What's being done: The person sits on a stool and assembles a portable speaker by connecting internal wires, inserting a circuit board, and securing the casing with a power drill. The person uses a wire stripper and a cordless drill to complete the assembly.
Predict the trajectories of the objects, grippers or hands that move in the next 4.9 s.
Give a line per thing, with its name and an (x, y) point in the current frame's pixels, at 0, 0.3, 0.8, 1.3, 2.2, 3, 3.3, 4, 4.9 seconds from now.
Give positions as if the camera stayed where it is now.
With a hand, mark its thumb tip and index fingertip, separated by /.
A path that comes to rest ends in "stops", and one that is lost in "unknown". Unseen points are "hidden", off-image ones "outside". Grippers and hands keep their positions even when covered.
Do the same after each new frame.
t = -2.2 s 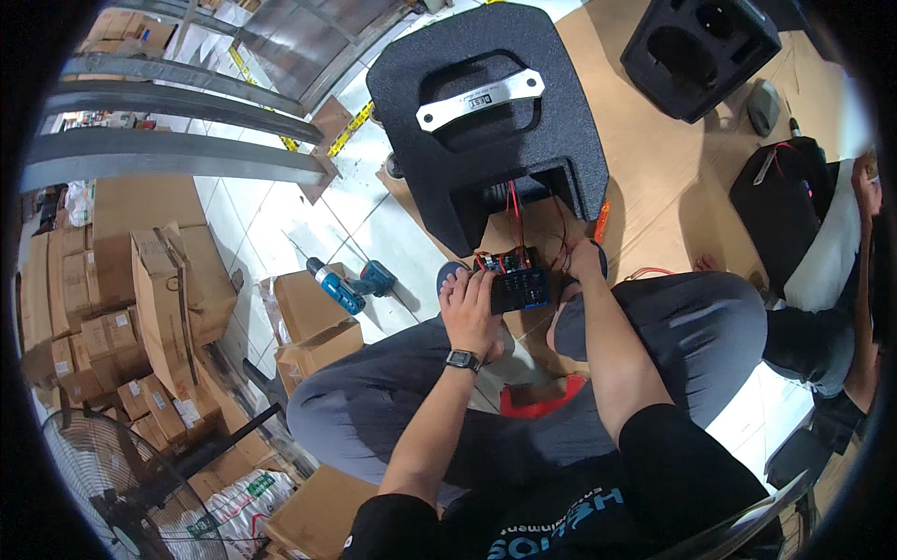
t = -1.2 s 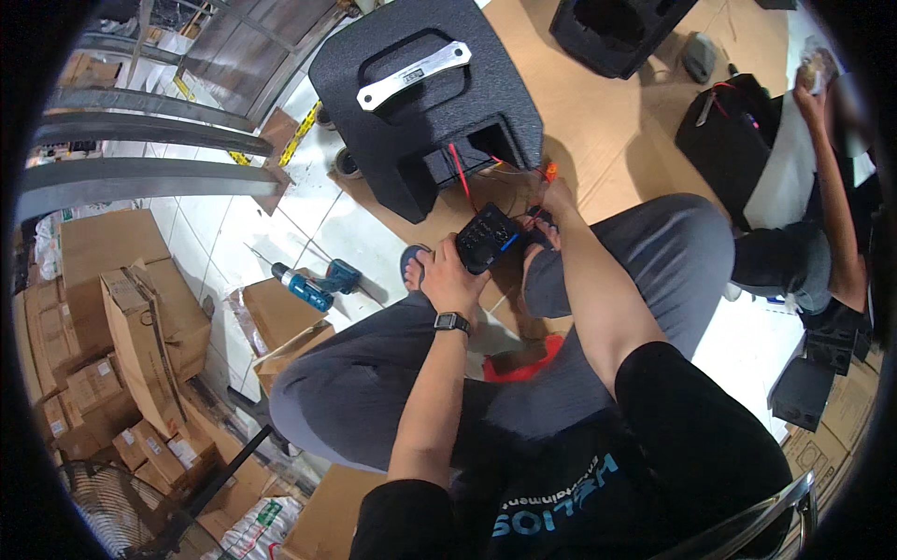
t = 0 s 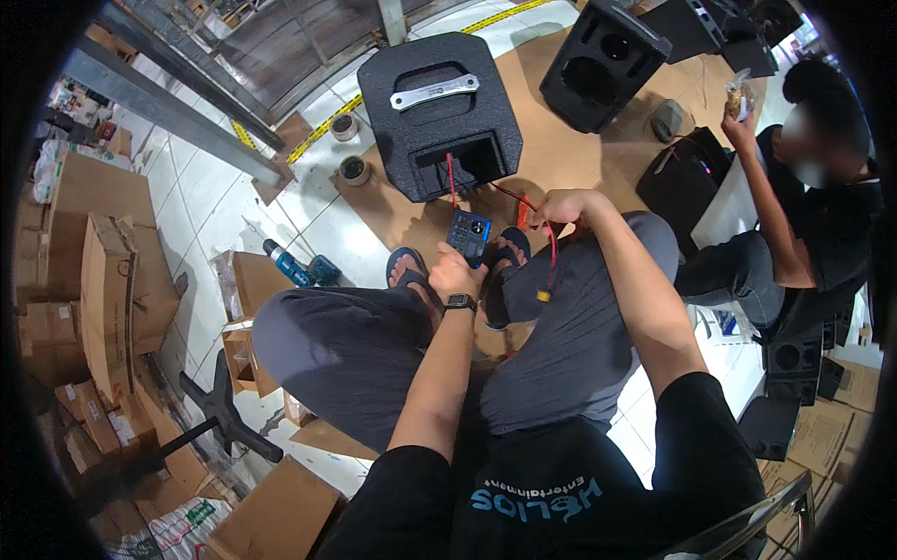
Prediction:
black and blue control panel with circuit board: (468, 238) (466, 250) (454, 262) (465, 247) stops
red and black wire with yellow connector: (549, 235) (514, 247) (465, 212) (481, 200) (496, 203) (502, 205) (500, 199) (497, 196) (504, 202)
left hand: (482, 268)/(446, 252) (494, 272)/(460, 259) (438, 272)/(433, 286) (449, 276)/(429, 280) (475, 258)/(469, 249) (483, 256)/(475, 250) stops
right hand: (528, 226)/(533, 230) (518, 249)/(517, 258) (476, 204)/(474, 221) (474, 217)/(476, 222) (476, 230)/(482, 217) (490, 225)/(485, 218) (485, 222)/(484, 221) (479, 233)/(488, 231) (480, 239)/(491, 234)

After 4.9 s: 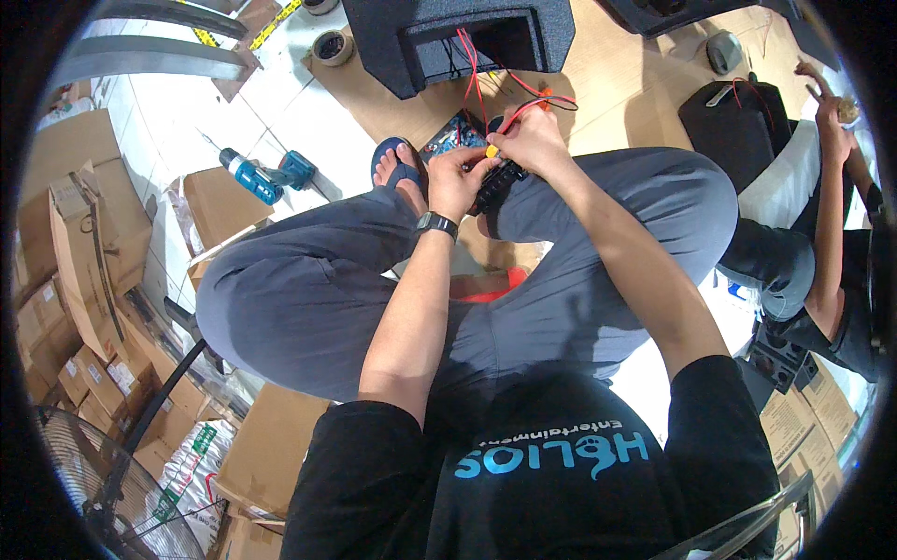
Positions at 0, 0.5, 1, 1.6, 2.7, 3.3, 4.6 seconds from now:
black and blue control panel with circuit board: (474, 158) (474, 158) (482, 159) (478, 164) (457, 171) (450, 166) (456, 185)
red and black wire with yellow connector: (534, 104) (533, 110) (552, 107) (446, 67) stops
left hand: (496, 161)/(487, 152) (496, 164)/(488, 155) (489, 204)/(458, 176) (468, 213)/(450, 202) (413, 178)/(393, 185) (406, 171)/(390, 180) (428, 181)/(402, 141)
right hand: (491, 139)/(506, 135) (490, 148)/(505, 146) (483, 128)/(491, 133) (513, 153)/(521, 150) (462, 121)/(490, 140) (458, 126)/(483, 142) (487, 138)/(489, 150)

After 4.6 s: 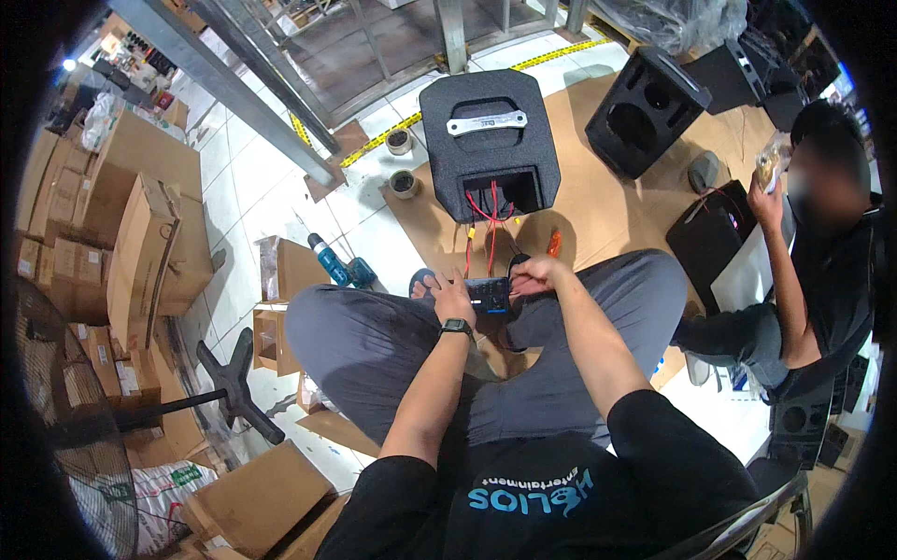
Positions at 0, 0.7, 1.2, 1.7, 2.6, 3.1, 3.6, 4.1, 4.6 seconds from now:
black and blue control panel with circuit board: (484, 294) (483, 290) (482, 286) (481, 284) (484, 287) (491, 274) (504, 240) (508, 225) (509, 217)
left hand: (463, 298)/(447, 263) (474, 313)/(467, 259) (476, 312)/(468, 259) (487, 311)/(461, 252) (474, 310)/(477, 266) (479, 298)/(483, 257) (495, 267)/(495, 221) (502, 251)/(503, 205) (510, 241)/(493, 174)
right hand: (510, 270)/(511, 280) (495, 235)/(485, 236) (502, 252)/(498, 245) (480, 257)/(478, 248) (489, 263)/(498, 247) (526, 252)/(529, 254) (533, 219)/(529, 226) (542, 230)/(528, 235) (534, 227)/(534, 233)

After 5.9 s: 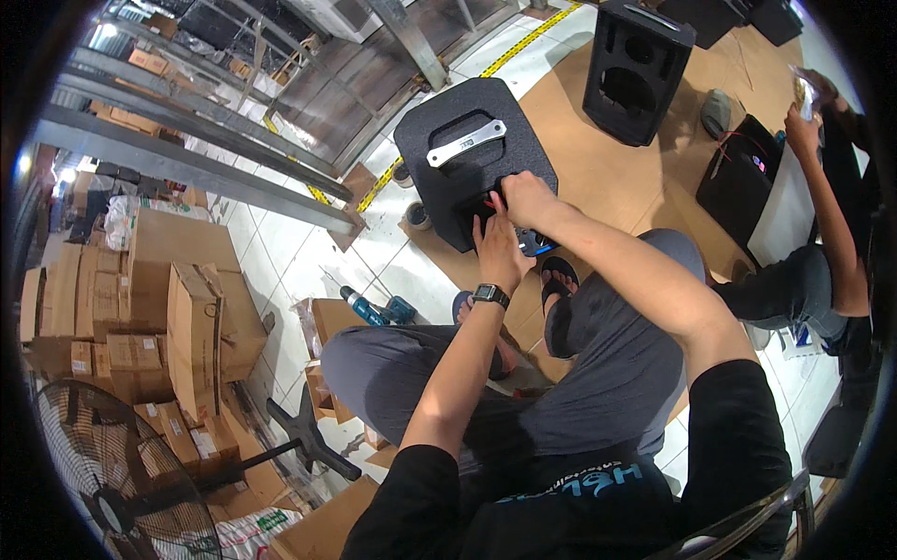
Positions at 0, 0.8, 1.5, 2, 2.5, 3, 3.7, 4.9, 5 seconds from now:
black and blue control panel with circuit board: (526, 237) (530, 238) (520, 243) (521, 230) (514, 221) (499, 226) (501, 224) (490, 227) (490, 227)
left hand: (530, 255)/(493, 194) (532, 255)/(514, 221) (527, 254)/(507, 221) (528, 254)/(507, 210) (525, 243)/(503, 198) (489, 260)/(451, 216) (473, 229)/(425, 210) (464, 229)/(419, 206) (463, 229)/(417, 206)
right hand: (495, 201)/(511, 198) (499, 204)/(502, 198) (502, 199)/(498, 195) (559, 255)/(542, 195) (541, 238)/(526, 198) (539, 236)/(525, 195) (539, 237)/(524, 195) (529, 233)/(520, 203) (529, 232)/(520, 204)

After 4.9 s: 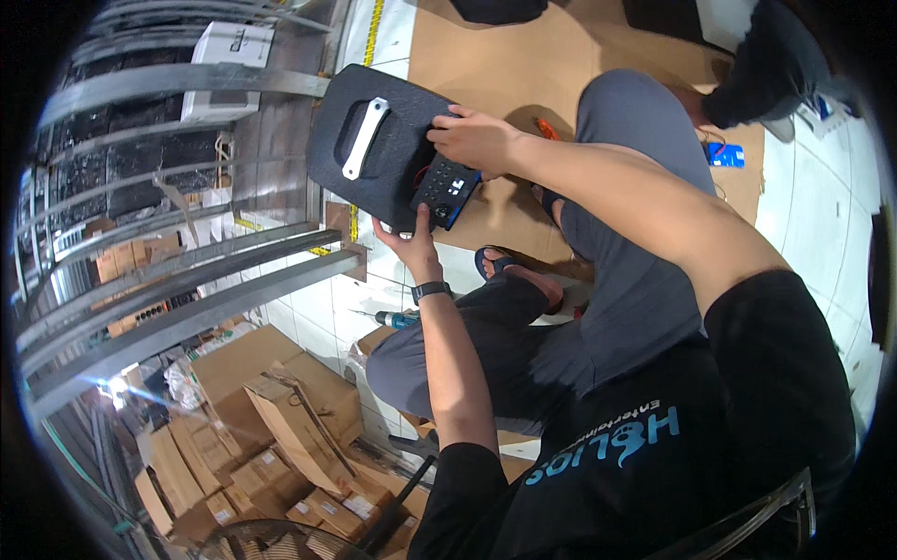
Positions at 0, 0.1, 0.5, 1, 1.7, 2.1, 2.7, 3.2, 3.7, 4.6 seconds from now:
black portable speaker cabinet with silver handle: (388, 147) (388, 147) (388, 147) (388, 147) (388, 147) (388, 147) (388, 147) (388, 147) (384, 146) (368, 133)
black and blue control panel with circuit board: (446, 189) (446, 190) (444, 189) (445, 187) (448, 180) (445, 177) (444, 171) (446, 166) (442, 167) (394, 143)
left hand: (425, 207)/(378, 213) (424, 207)/(377, 215) (423, 208)/(376, 215) (449, 211)/(387, 206) (457, 212)/(415, 183) (456, 211)/(414, 183) (456, 211)/(411, 180) (460, 207)/(414, 182) (456, 205)/(401, 183) (413, 178)/(348, 159)
right hand: (482, 170)/(454, 150) (482, 170)/(455, 151) (479, 168)/(456, 153) (479, 166)/(455, 150) (486, 168)/(442, 140) (485, 167)/(441, 138) (486, 167)/(440, 136) (485, 161)/(437, 114) (494, 154)/(411, 103) (439, 129)/(378, 88)

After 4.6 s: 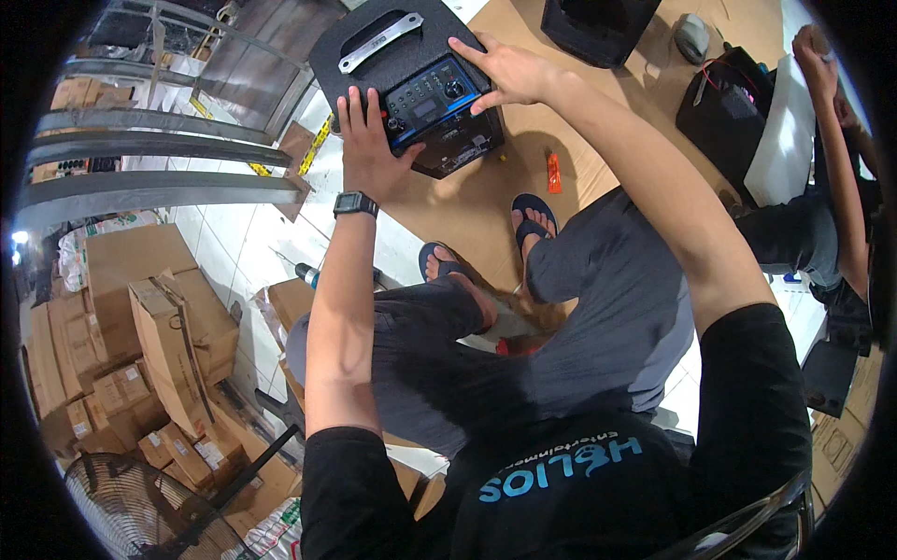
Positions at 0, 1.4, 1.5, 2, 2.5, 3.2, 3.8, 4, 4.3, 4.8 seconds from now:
black portable speaker cabinet with silver handle: (404, 76) (400, 67) (398, 66) (399, 69) (401, 66) (404, 72) (403, 78) (387, 91) (409, 73) (407, 89)
black and blue control panel with circuit board: (426, 101) (428, 100) (425, 99) (426, 104) (427, 106) (432, 114) (430, 124) (397, 141) (426, 121) (424, 149)
left hand: (422, 146)/(372, 90) (419, 151)/(381, 105) (418, 152)/(375, 103) (413, 153)/(353, 99) (417, 156)/(360, 96) (421, 158)/(348, 119) (421, 177)/(390, 148) (403, 181)/(361, 150) (409, 166)/(355, 108) (404, 167)/(358, 111)
right hand: (477, 113)/(448, 40) (479, 115)/(456, 43) (479, 115)/(455, 45) (478, 119)/(464, 40) (515, 177)/(520, 167) (535, 69)/(537, 65) (454, 18)/(440, 34) (430, 33)/(439, 27) (475, 30)/(467, 31) (508, 162)/(515, 159)

